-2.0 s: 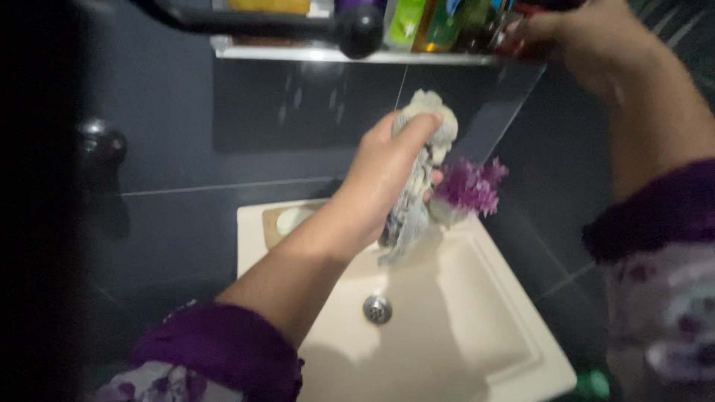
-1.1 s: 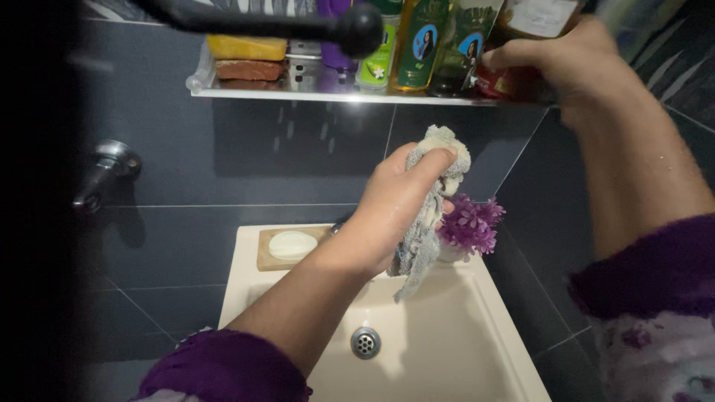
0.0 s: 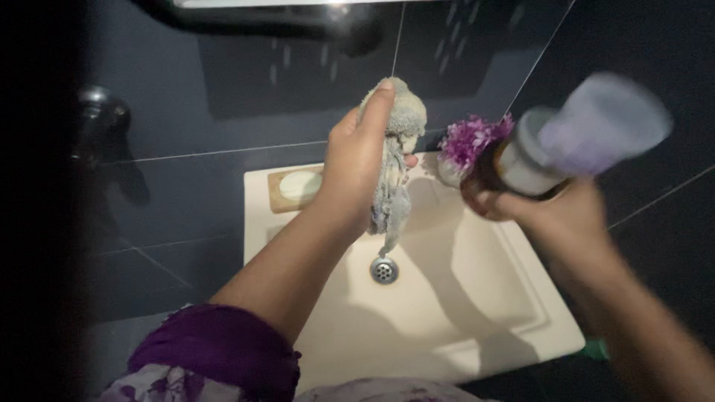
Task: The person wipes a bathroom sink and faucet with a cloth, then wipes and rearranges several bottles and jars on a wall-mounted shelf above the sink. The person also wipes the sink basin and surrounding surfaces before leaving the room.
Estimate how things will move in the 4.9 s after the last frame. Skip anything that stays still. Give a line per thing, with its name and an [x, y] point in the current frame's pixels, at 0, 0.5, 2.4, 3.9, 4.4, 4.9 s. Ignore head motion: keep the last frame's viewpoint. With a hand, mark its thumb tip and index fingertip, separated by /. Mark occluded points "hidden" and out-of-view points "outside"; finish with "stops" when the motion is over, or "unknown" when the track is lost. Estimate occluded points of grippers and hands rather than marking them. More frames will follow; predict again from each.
grey-white cloth: [394, 156] [349, 195] [436, 94] [374, 71] [381, 64] [358, 83]
red cream jar: [492, 190] [425, 268] [395, 277] stops
black jar lid: [508, 179] [424, 262] [401, 272] stops
small yellow jar with silver lid: [532, 151] [438, 251] [405, 255] stops
small lilac container: [603, 125] [463, 279] [355, 257] stops
left hand: [387, 84]/[409, 105] [343, 135]/[364, 151] outside outside outside outside
right hand: [486, 205]/[526, 155] [406, 274]/[426, 245] unknown

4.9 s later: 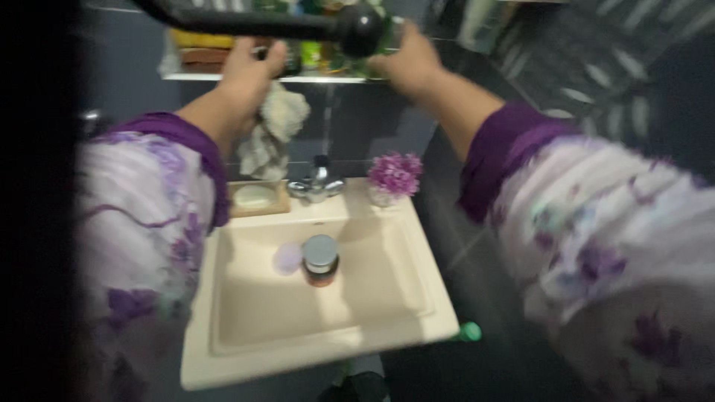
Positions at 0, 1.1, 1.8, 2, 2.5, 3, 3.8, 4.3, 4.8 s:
grey-white cloth: [275, 125] [238, 132] [296, 124] [273, 125] [226, 118] [218, 113] [233, 116] [232, 124] [238, 122]
tall bottle of bright green liquid: [383, 47] hidden [423, 59] stops
large clear hair oil bottle with green cap: [279, 47] hidden hidden hidden hidden hidden hidden [249, 26] [250, 3]
left hand: [285, 46]/[275, 37] [255, 57]/[246, 41] [300, 41]/[285, 39] [279, 46]/[265, 35] [222, 50]/[210, 30] [217, 45]/[210, 35] [230, 46]/[215, 28] [251, 60]/[251, 45] [256, 50]/[254, 35]
right hand: [370, 69]/[397, 29] [369, 130]/[380, 70] [423, 99]/[431, 68] [404, 106]/[405, 71] [348, 100]/[344, 64] [347, 100]/[344, 65] [355, 89]/[349, 57] [355, 124]/[362, 70] [378, 120]/[381, 57]

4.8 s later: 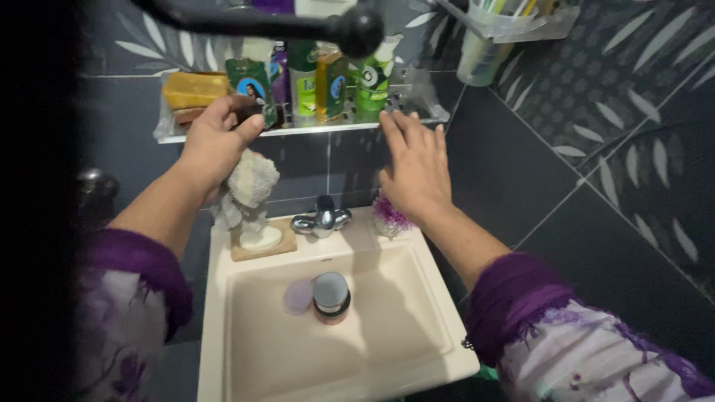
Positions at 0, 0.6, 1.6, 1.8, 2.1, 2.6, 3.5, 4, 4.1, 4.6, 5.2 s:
grey-white cloth: [248, 190] [246, 183] [242, 175] [243, 173] [247, 171] [245, 171] [277, 168] [302, 169] [300, 171] [298, 172] [311, 156]
tall bottle of bright green liquid: [374, 76] [374, 76] [383, 63] [402, 60] [409, 57] [406, 55] [369, 22] stops
large clear hair oil bottle with green cap: [252, 76] [238, 51] [229, 23] [232, 27] [234, 28] [232, 30] outside [387, 1] [396, 11] [404, 24] [401, 15]
left hand: [261, 120]/[258, 103] [255, 120]/[251, 100] [253, 113]/[249, 101] [253, 113]/[246, 98] [254, 112]/[245, 96] [253, 112]/[244, 95] [291, 105]/[285, 78] [328, 107]/[322, 86] [327, 109]/[323, 91] [322, 107]/[321, 94] [328, 85]/[328, 77]
right hand: [388, 173]/[386, 113] [382, 123]/[380, 108] [363, 73]/[391, 57] [383, 71]/[411, 55] [391, 70]/[419, 52] [390, 71]/[416, 58] [301, 69]/[317, 44] [387, 70]/[410, 48] [399, 74]/[425, 45] [408, 80]/[419, 54] [413, 79]/[444, 56]

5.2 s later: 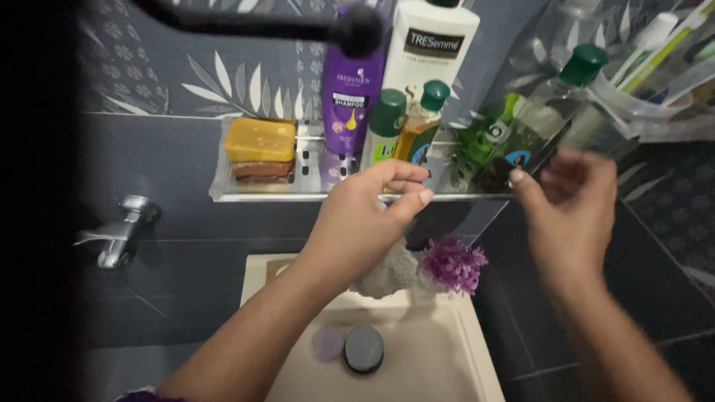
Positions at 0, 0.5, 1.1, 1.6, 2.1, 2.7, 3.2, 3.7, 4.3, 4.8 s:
grey-white cloth: [390, 271] [395, 263] [393, 274] [399, 280] [396, 245] [391, 236] [394, 239] [391, 238] [380, 234] [390, 236]
small amber hair oil bottle: [419, 131] [419, 131] [419, 131] [419, 131] [419, 131] [456, 150] [482, 149] stops
white TRESemme bottle: [427, 58] [427, 58] [449, 59] [486, 82] [491, 77] [498, 71] stops
purple shampoo bottle: [351, 95] [351, 95] [351, 95] [351, 95] [351, 95] [351, 95] [351, 95] [351, 95] [398, 78] [420, 78]
green Fa deodorant can: [383, 131] [383, 131] [383, 131] [383, 131] [383, 131] [397, 139] [410, 142] [402, 145] [391, 142] [404, 135]
left hand: [425, 195]/[421, 175] [424, 182]/[420, 165] [423, 191]/[422, 175] [434, 199]/[431, 185] [397, 177]/[368, 158] [403, 178]/[366, 143] [416, 180]/[384, 154] [401, 179]/[373, 146] [395, 178]/[367, 141] [408, 168]/[379, 143]
right hand: [516, 176]/[563, 154] [489, 20]/outside outside outside/[521, 7] unknown

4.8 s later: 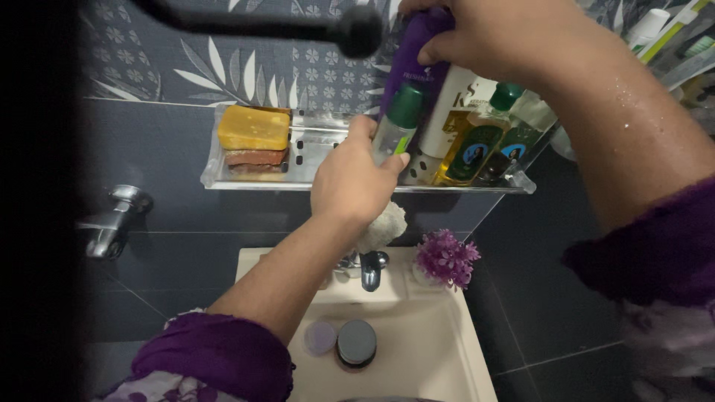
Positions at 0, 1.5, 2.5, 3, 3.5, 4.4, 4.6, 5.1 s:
grey-white cloth: [383, 227] [389, 224] [416, 219] [416, 218] [413, 220] [413, 221] [413, 221] [401, 234]
purple shampoo bottle: [416, 67] [412, 82] stops
green Fa deodorant can: [399, 125] [404, 128] [443, 129] [444, 129] [439, 127] [440, 127] [439, 126] [437, 132]
left hand: [403, 159]/[374, 134] [412, 173]/[376, 134] [433, 168]/[417, 127] [442, 168]/[413, 128] [436, 164]/[409, 133] [435, 162]/[408, 134] [433, 163]/[405, 137] [418, 175]/[398, 144]
right hand: [423, 56]/[412, 18] [454, 175]/[475, 183] [460, 175]/[474, 181] [478, 172]/[494, 180] [482, 172]/[500, 180] [451, 174]/[462, 176] [450, 175]/[461, 178] [450, 183]/[464, 187]

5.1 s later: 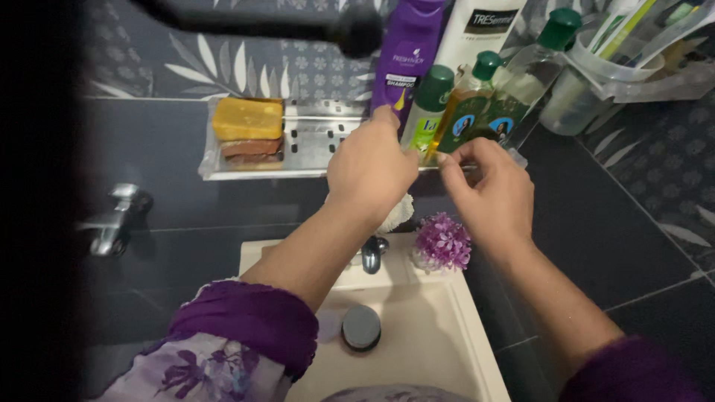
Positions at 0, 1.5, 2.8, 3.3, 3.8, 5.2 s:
grey-white cloth: [397, 213] [284, 399] [302, 382] [335, 378] outside outside
red cream jar: [361, 346] [359, 356] [393, 370] [359, 310] [346, 360] [352, 335]
black jar lid: hidden [362, 345] [396, 346] [383, 279] [371, 310] [421, 287]
small yellow jar with silver lid: [361, 326] [362, 335] [360, 347] stops
green Fa deodorant can: [427, 112] [421, 128] stops
left hand: [411, 155]/[389, 126] [296, 323]/[293, 317] [332, 330]/[325, 321] [354, 280]/[353, 274] [330, 293]/[366, 336] [314, 265]/[379, 316]
right hand: [442, 161]/[456, 165] [370, 370]/[382, 319] [384, 367]/[403, 344] [380, 283]/[370, 267] [344, 335]/[373, 289] [424, 354]/[403, 226]

